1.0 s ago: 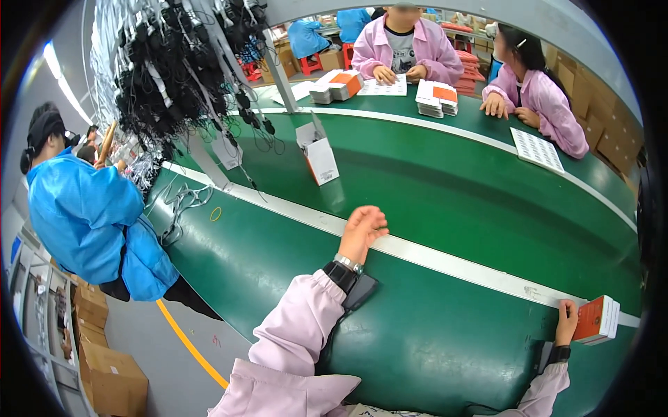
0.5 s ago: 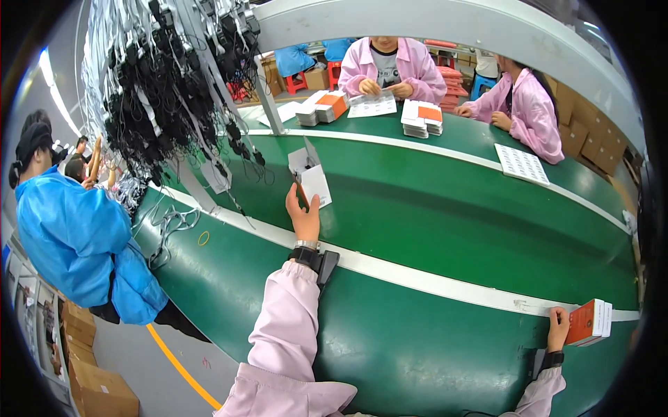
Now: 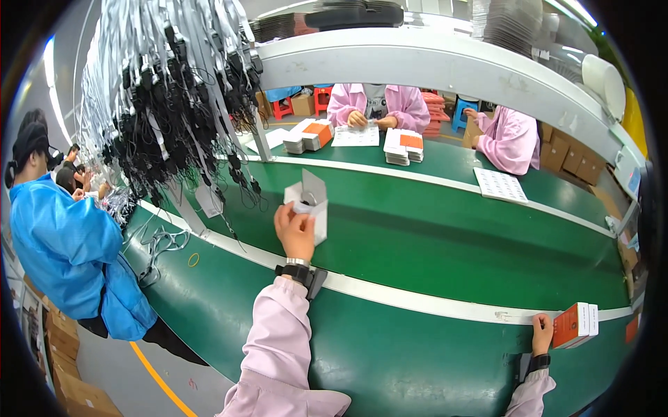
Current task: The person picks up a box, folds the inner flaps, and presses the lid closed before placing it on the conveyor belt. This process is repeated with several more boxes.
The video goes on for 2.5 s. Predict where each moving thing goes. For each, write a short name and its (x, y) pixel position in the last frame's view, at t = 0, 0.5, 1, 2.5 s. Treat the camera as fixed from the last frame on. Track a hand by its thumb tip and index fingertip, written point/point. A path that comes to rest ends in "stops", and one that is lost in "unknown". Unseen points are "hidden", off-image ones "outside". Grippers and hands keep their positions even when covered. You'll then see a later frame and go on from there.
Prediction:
white and orange product box: (308, 212) (430, 289) (451, 309) (463, 321)
left hand: (313, 220)/(308, 218) (436, 309)/(438, 299) (433, 326)/(422, 293) (433, 338)/(439, 333)
right hand: (537, 318)/(537, 320) (477, 331)/(486, 315) (441, 336)/(469, 315) (451, 343)/(454, 334)

